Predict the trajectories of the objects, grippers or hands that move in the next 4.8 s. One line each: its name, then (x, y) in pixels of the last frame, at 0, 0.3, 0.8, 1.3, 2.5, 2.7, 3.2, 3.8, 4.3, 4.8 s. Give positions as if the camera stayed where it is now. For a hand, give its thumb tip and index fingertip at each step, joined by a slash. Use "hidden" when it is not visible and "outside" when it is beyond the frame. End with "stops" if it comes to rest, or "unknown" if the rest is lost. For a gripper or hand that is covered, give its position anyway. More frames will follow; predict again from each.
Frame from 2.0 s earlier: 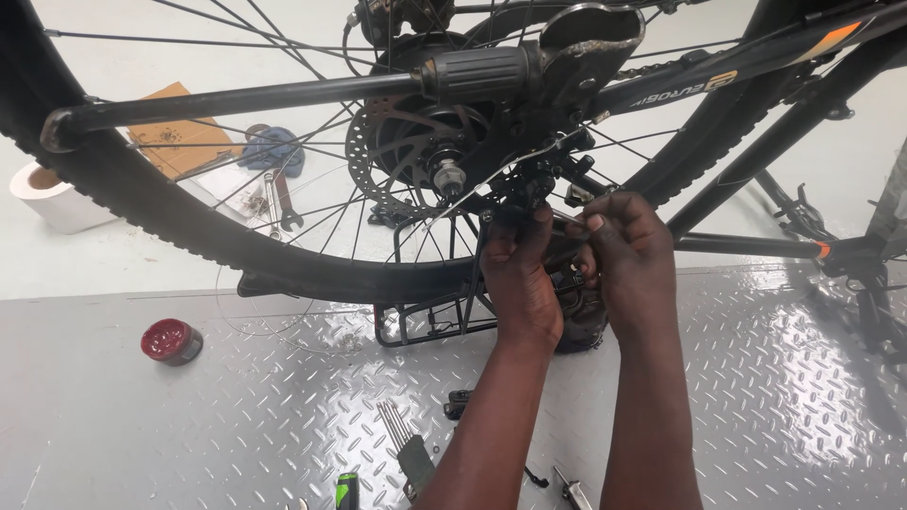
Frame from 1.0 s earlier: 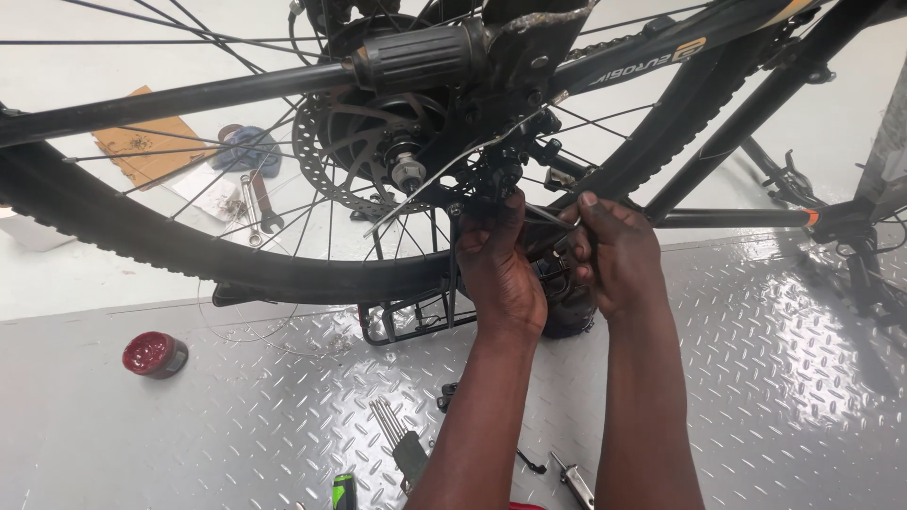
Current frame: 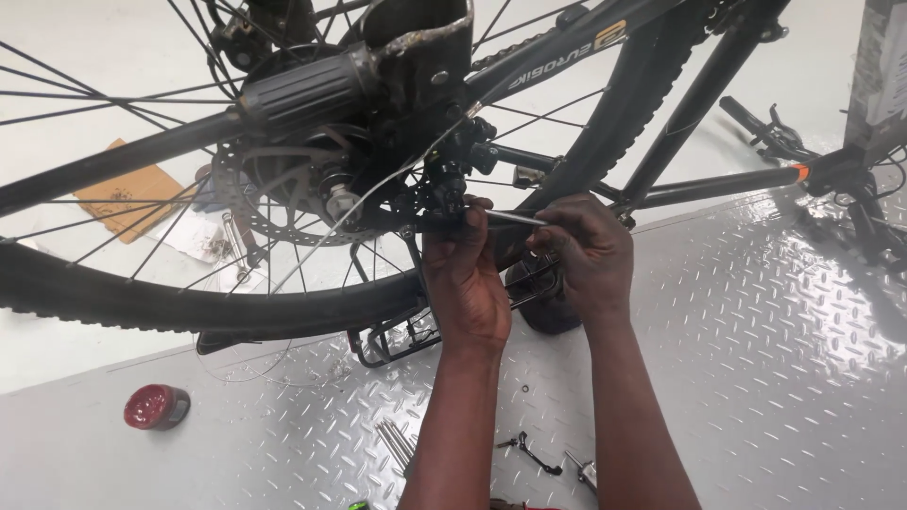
right hand: (539, 222)/(542, 212) (539, 222)/(531, 243) (538, 237)/(538, 217) (549, 202)/(538, 202) (544, 221)/(535, 216) (533, 258)/(540, 218) (554, 197)/(526, 212) (555, 209)/(539, 201) (539, 213)/(524, 257) (542, 244)/(539, 230)

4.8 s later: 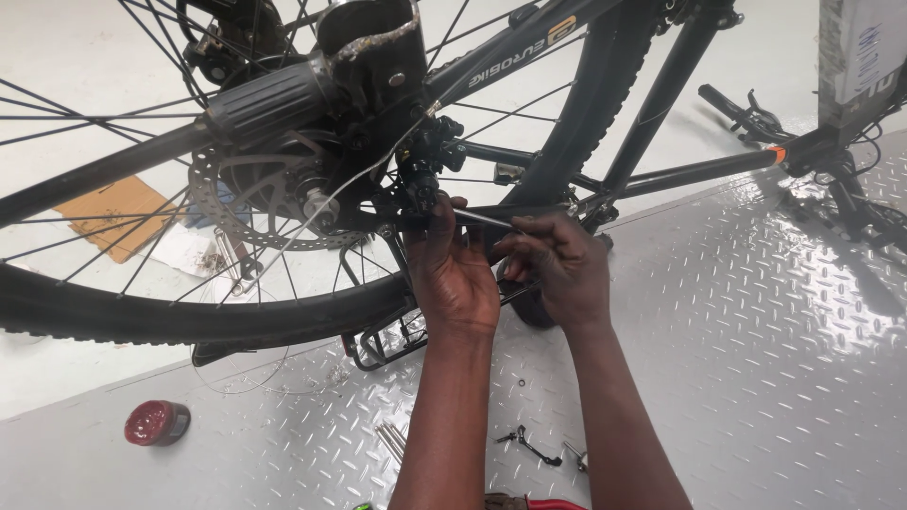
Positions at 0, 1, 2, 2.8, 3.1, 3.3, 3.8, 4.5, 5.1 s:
right hand: (519, 234)/(516, 221) (515, 214)/(514, 208) (522, 196)/(502, 219) (521, 209)/(507, 251) (504, 242)/(524, 199) (511, 243)/(514, 221) (509, 229)/(529, 198) (510, 219)/(515, 205) (528, 196)/(511, 224)

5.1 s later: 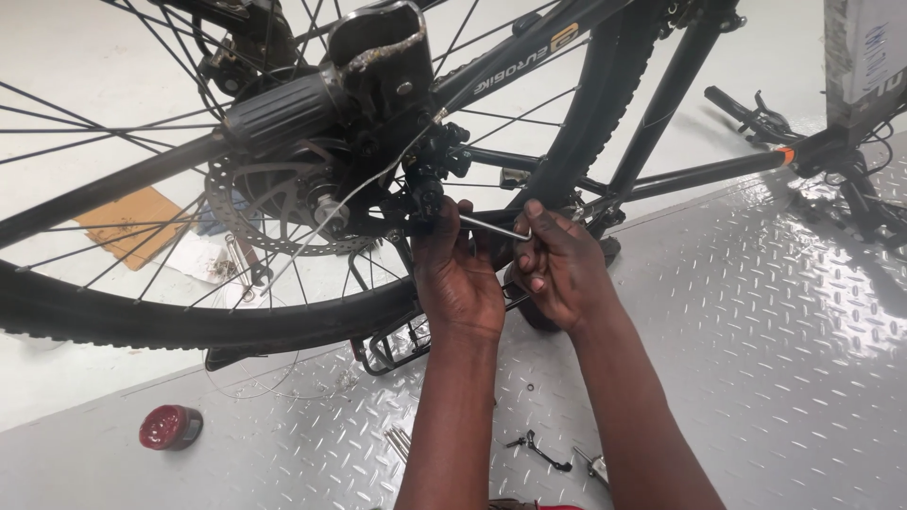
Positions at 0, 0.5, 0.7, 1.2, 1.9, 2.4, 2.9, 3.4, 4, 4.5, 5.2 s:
left hand: (450, 205)/(430, 205) (455, 212)/(434, 210) (456, 224)/(434, 216) (444, 229)/(425, 219) (444, 228)/(427, 217) (441, 227)/(424, 218) (442, 226)/(424, 218) (445, 221)/(424, 213) (453, 219)/(431, 210) (470, 210)/(460, 204) (470, 211)/(458, 201)
right hand: (535, 201)/(519, 229) (524, 241)/(519, 221) (516, 246)/(511, 227) (518, 242)/(514, 240) (520, 231)/(522, 228) (512, 232)/(520, 226) (518, 222)/(516, 217) (517, 239)/(528, 223) (526, 184)/(509, 218) (514, 209)/(518, 191) (519, 217)/(514, 211)

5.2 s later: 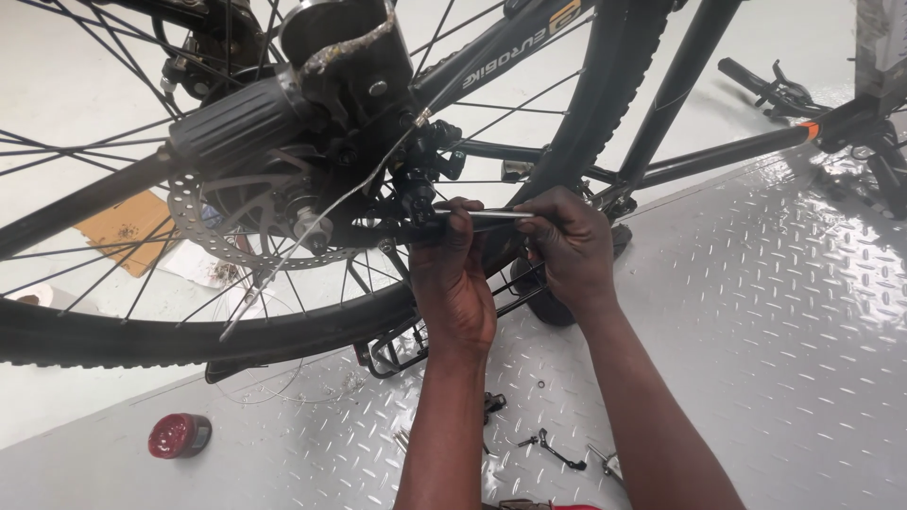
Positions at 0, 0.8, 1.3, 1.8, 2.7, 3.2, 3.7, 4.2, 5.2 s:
silver L-shaped hex key: (495, 214) (498, 226) (494, 227) (496, 220) (493, 226) (491, 222) (498, 265) (419, 274) (469, 282)
left hand: (464, 212)/(453, 202) (460, 218)/(443, 209) (462, 212)/(443, 209) (463, 210)/(444, 209) (456, 218)/(438, 210) (452, 234)/(434, 214) (418, 305)/(458, 293) (365, 307)/(375, 309) (420, 316)/(417, 308)
right hand: (519, 217)/(513, 209) (500, 256)/(519, 217) (521, 187)/(513, 225) (520, 188)/(507, 191) (506, 225)/(505, 215) (515, 226)/(515, 217) (533, 233)/(530, 204) (441, 248)/(442, 256) (512, 262)/(525, 243)

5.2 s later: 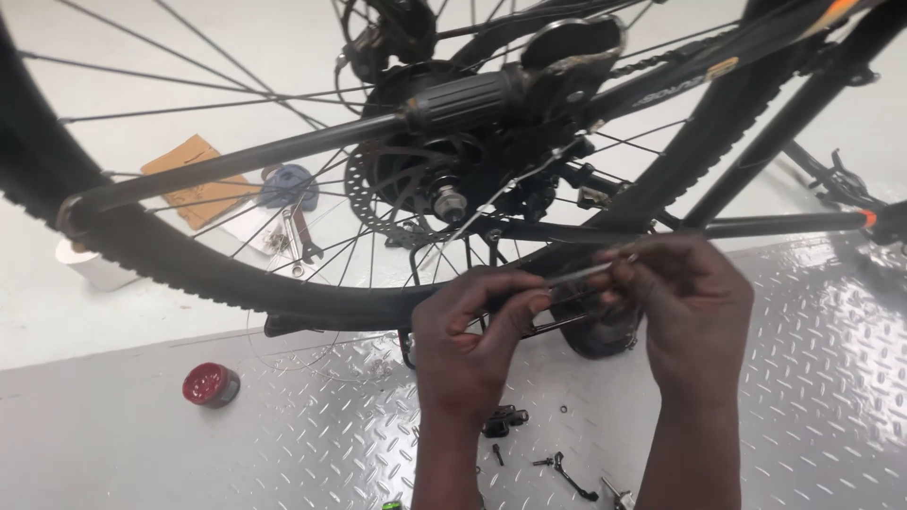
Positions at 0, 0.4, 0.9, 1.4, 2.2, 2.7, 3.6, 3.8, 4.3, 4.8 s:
silver L-shaped hex key: (581, 273) (605, 223) (593, 221) (581, 227) (583, 225) (585, 222) (670, 233) (682, 195) (627, 355) (584, 442)
left hand: (543, 291)/(539, 285) (462, 251)/(433, 232) (502, 235)/(471, 210) (492, 226)/(475, 200) (491, 227)/(480, 204) (491, 228)/(481, 205) (497, 274)/(489, 271) (620, 258)/(593, 233) (603, 369)/(592, 330) (506, 411)/(506, 409)
right hand: (616, 266)/(631, 251) (631, 237)/(646, 233) (616, 234)/(629, 230) (615, 234)/(613, 226) (621, 202)/(596, 223) (622, 202)/(594, 221) (723, 222)/(680, 229) (734, 205)/(693, 211) (624, 301)/(604, 306) (577, 407)/(571, 412)

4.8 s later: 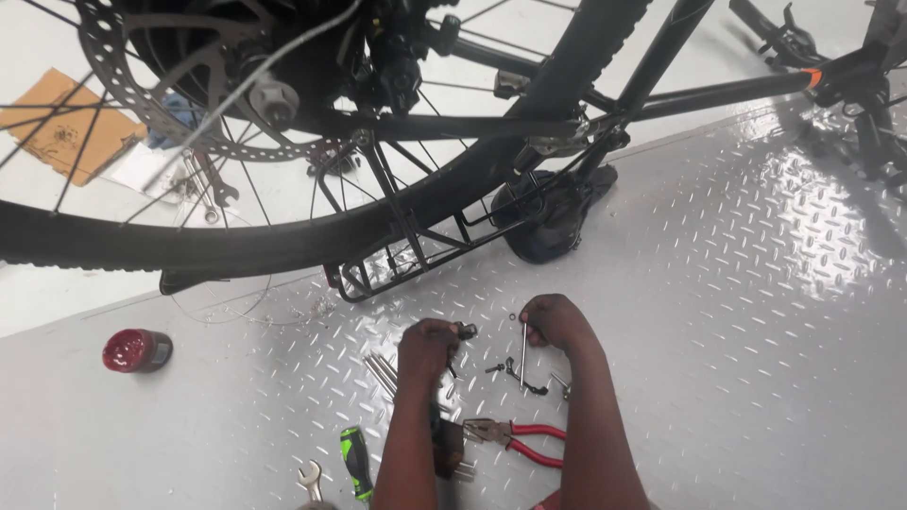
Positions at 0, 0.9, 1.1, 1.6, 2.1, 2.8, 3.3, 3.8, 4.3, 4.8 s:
silver L-shaped hex key: (524, 351) (549, 354) (549, 354) (549, 354) (549, 354) (549, 354) hidden hidden hidden hidden
chrome ratchet wrench with long bit: (564, 390) (583, 373) (608, 256) hidden outside outside outside outside outside outside
left hand: (454, 331)/(454, 329) (509, 309)/(516, 305) (585, 271)/(578, 241) (518, 54)/(528, 45) (542, 83)/(533, 76) outside outside (528, 7)/outside outside/(508, 13) (491, 26)/(484, 29)
right hand: (526, 315)/(521, 321) (580, 382)/(579, 376) (575, 269)/(550, 254) (577, 167)/(546, 96) (576, 135)/(517, 88) (545, 35)/outside (527, 27)/outside (523, 69)/outside (531, 24)/outside (562, 57)/outside

